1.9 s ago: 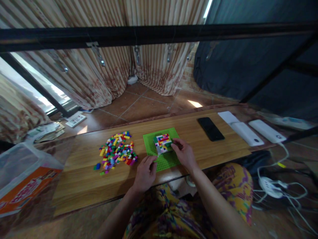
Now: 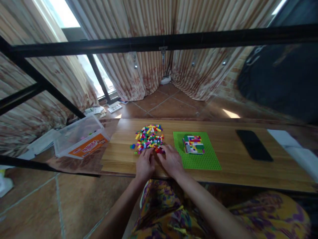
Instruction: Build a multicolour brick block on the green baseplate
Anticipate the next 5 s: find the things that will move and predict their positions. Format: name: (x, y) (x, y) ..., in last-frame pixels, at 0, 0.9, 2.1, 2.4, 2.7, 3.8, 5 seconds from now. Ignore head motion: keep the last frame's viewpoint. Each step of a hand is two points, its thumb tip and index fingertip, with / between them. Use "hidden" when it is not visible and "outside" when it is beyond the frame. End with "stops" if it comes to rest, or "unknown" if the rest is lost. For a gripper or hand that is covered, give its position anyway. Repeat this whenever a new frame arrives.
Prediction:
red brick: (159, 151) (171, 160) (194, 146) stops
orange brick: hidden hidden hidden hidden hidden (159, 152) (204, 149)
left hand: (153, 156)/(155, 150) (172, 158)/(172, 161) (160, 153)/(161, 151) (160, 153)/(160, 151) (160, 153)/(160, 150) (161, 154)/(160, 151) (160, 158)/(162, 154)
right hand: (159, 153)/(158, 149) (171, 163)/(167, 158) (196, 148)/(194, 144) (197, 148)/(196, 144) (197, 143)/(200, 137) (200, 158)/(198, 152) (205, 149)/(204, 148)

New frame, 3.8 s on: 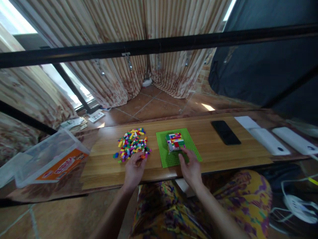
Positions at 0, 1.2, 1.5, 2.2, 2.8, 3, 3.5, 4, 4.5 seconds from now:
orange brick: (143, 157) (185, 145) stops
left hand: (145, 159)/(145, 155) (145, 163)/(147, 158) (146, 163)/(148, 158) (146, 162)/(149, 158) (147, 163)/(149, 159) (146, 163)/(149, 158) (135, 163)/(137, 158) (118, 163)/(115, 154) (129, 159)/(128, 156)
right hand: (181, 155)/(180, 149) (185, 145)/(185, 144) (185, 144)/(184, 144) (185, 144)/(184, 145) (183, 143)/(184, 145) (183, 144)/(184, 144) (174, 156)/(173, 155) (142, 157)/(138, 154) (145, 151)/(142, 151)

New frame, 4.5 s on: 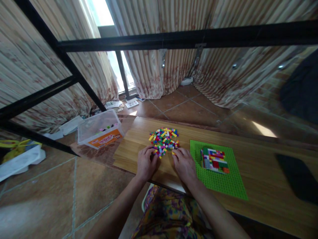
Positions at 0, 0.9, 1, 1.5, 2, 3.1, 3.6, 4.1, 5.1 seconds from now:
light blue brick: hidden (161, 153) (165, 153) (207, 177) (225, 169) (220, 165) (221, 165) (222, 168) (222, 168)
light purple brick: hidden (150, 153) (150, 153) (159, 155) stops
left hand: (156, 155)/(156, 152) (148, 155)/(150, 151) (148, 155)/(151, 151) (161, 159)/(161, 152) (163, 159)/(163, 152) (163, 159)/(163, 153) (164, 159)/(164, 153) (163, 159)/(163, 153) (161, 158)/(163, 157)
right hand: (174, 154)/(171, 152) (161, 153)/(158, 153) (164, 155)/(161, 153) (208, 180)/(206, 175) (228, 172)/(224, 167) (225, 163)/(226, 158) (224, 163)/(224, 156) (230, 171)/(226, 165) (169, 160)/(167, 154)

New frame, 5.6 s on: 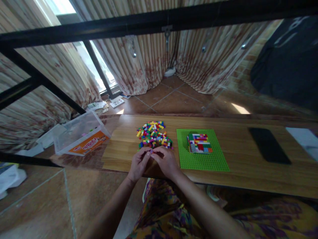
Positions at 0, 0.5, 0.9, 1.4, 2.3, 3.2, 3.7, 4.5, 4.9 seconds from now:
light purple brick: (151, 152) (151, 153) (152, 151) (153, 151) (152, 150) (184, 156) (170, 157) stops
small purple brick: hidden hidden hidden hidden (150, 149) (159, 150) (158, 153) (157, 151) (158, 150)
magenta brick: (169, 152) (169, 152) (169, 152) (169, 152) (169, 152) (169, 152) (169, 152) (169, 148) (209, 149)
left hand: (150, 153)/(152, 152) (150, 153)/(152, 152) (151, 152)/(152, 151) (153, 152)/(154, 152) (150, 149)/(152, 148) (158, 153)/(157, 151) (159, 156)/(158, 152) (156, 154)/(156, 152) (156, 155)/(156, 151)
right hand: (151, 154)/(151, 154) (152, 154)/(150, 154) (153, 153)/(150, 153) (153, 153)/(151, 155) (157, 150)/(152, 144) (185, 159)/(182, 156) (170, 159)/(170, 157) (169, 150)/(167, 150) (209, 152)/(206, 146)

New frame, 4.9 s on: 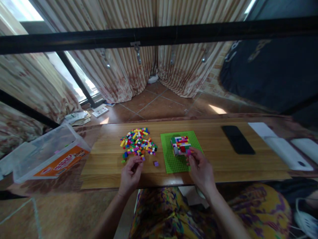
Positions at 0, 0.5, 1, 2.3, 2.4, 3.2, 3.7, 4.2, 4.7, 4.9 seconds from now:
light purple brick: (156, 163) (156, 163) (156, 163) (156, 163) (156, 163) (156, 163) (150, 161) hidden hidden hidden
magenta brick: (189, 152) (182, 146) (179, 145) (179, 144) (179, 144) (175, 149) (175, 149) hidden hidden hidden
left hand: (142, 164)/(142, 160) (142, 164)/(142, 161) (142, 164)/(143, 161) (143, 164)/(143, 161) (143, 164)/(143, 161) (145, 167)/(145, 163) (147, 168)/(148, 165) (128, 163)/(124, 152) (133, 165)/(133, 153) (134, 166)/(134, 154)
right hand: (189, 154)/(188, 149) (186, 150)/(182, 146) (181, 148)/(179, 145) (181, 148)/(178, 146) (182, 148)/(178, 145) (174, 152)/(171, 148) (151, 162)/(150, 161) (133, 152)/(129, 149) (145, 150)/(140, 148) (145, 152)/(142, 147)

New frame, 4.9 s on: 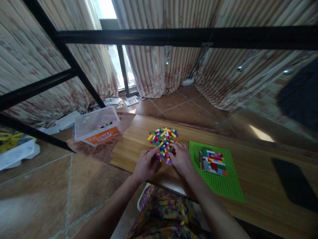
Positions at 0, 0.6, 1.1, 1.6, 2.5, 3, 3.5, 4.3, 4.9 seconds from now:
left hand: (157, 161)/(161, 150) (163, 152)/(164, 145) (169, 148)/(170, 150) (173, 151)/(170, 155) (170, 149)/(170, 151) (173, 153)/(170, 153) (167, 147)/(165, 150) (153, 147)/(156, 147) (157, 142)/(158, 145)
right hand: (170, 152)/(168, 145) (171, 151)/(166, 143) (171, 153)/(171, 143) (171, 152)/(170, 155) (169, 150)/(167, 150) (172, 150)/(169, 153) (171, 147)/(168, 150) (163, 135)/(160, 132) (161, 139)/(158, 144)

